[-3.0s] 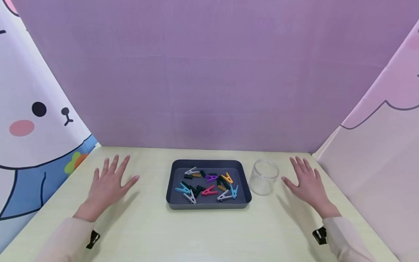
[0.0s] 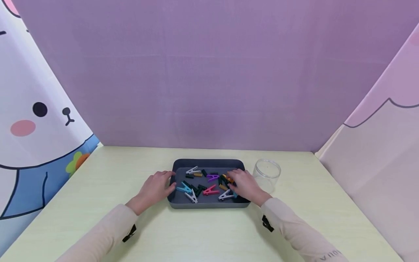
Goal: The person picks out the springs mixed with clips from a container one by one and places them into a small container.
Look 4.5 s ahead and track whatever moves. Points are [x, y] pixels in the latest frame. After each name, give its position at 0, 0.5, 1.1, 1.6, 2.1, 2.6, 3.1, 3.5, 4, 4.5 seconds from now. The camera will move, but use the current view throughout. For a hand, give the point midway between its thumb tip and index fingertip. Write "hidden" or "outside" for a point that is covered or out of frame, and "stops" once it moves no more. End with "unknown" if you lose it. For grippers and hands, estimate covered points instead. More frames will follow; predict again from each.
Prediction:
dark green spring: hidden hidden hidden [228, 182] [230, 179] [234, 171] [245, 161] [257, 160] [263, 165] [263, 167]
right hand: [226, 182] [225, 184] [224, 184] [224, 184] [225, 180] [230, 173] [242, 162] [254, 160] [261, 165] [262, 168]

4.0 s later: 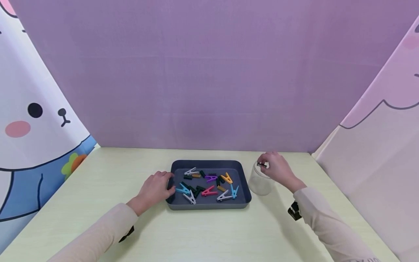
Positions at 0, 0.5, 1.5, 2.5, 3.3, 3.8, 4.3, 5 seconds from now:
dark green spring: [261, 165] [261, 167] [251, 180] stops
right hand: [259, 166] [260, 168] [260, 166] [239, 173] [226, 187] [221, 189] [220, 189] unknown

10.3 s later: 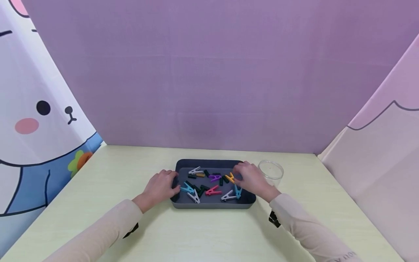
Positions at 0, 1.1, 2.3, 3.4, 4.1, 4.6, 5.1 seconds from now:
dark green spring: [226, 179] [226, 179] [227, 179] [228, 176] [233, 168] [241, 162] [255, 160]
right hand: [232, 178] [226, 182] [227, 184] [230, 178] [234, 170] [242, 163] [256, 162]

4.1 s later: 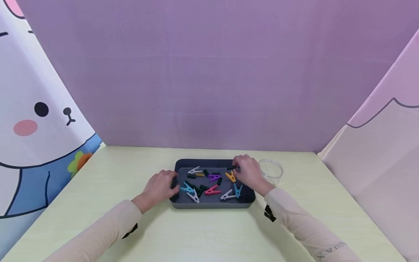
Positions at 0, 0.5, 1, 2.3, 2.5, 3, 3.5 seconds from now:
dark green spring: [232, 167] [240, 162] [254, 159] [265, 168] [265, 169] [263, 177] [263, 177]
right hand: [233, 169] [241, 163] [256, 161] [266, 168] [266, 168] [266, 168] [263, 165]

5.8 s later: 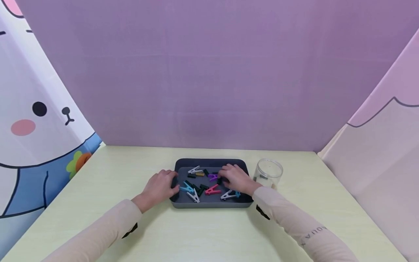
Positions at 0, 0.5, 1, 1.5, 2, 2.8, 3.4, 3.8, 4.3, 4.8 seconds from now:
dark green spring: [219, 181] [219, 181] [220, 181] [222, 180] [228, 172] [249, 161] [263, 161] [266, 167] [266, 170] [259, 187]
right hand: [220, 181] [220, 181] [220, 183] [222, 180] [227, 174] [250, 162] [265, 163] [267, 168] stops

